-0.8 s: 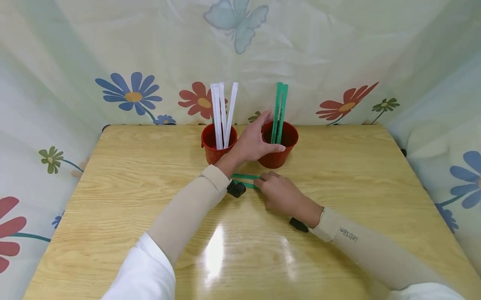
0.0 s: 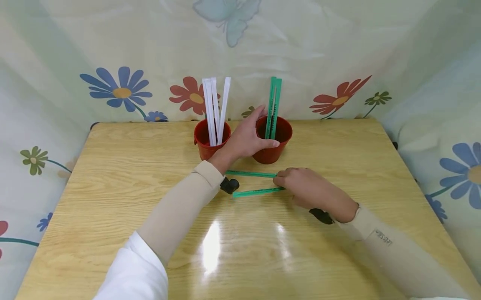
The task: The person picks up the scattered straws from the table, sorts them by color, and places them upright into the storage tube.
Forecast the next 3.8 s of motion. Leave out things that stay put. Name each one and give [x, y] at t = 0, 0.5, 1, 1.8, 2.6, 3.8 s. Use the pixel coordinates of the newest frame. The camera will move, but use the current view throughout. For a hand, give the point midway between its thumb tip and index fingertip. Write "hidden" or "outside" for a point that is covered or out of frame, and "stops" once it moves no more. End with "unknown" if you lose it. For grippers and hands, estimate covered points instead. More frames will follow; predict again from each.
green wrapped straw: [260, 192] [291, 130] [303, 86] [276, 109] hidden hidden
green wrapped straw: [252, 174] [252, 174] [252, 174] [252, 174] [251, 175] [265, 194]
right hand: [298, 191] [303, 154] [298, 116] [297, 119] [268, 177] [307, 194]

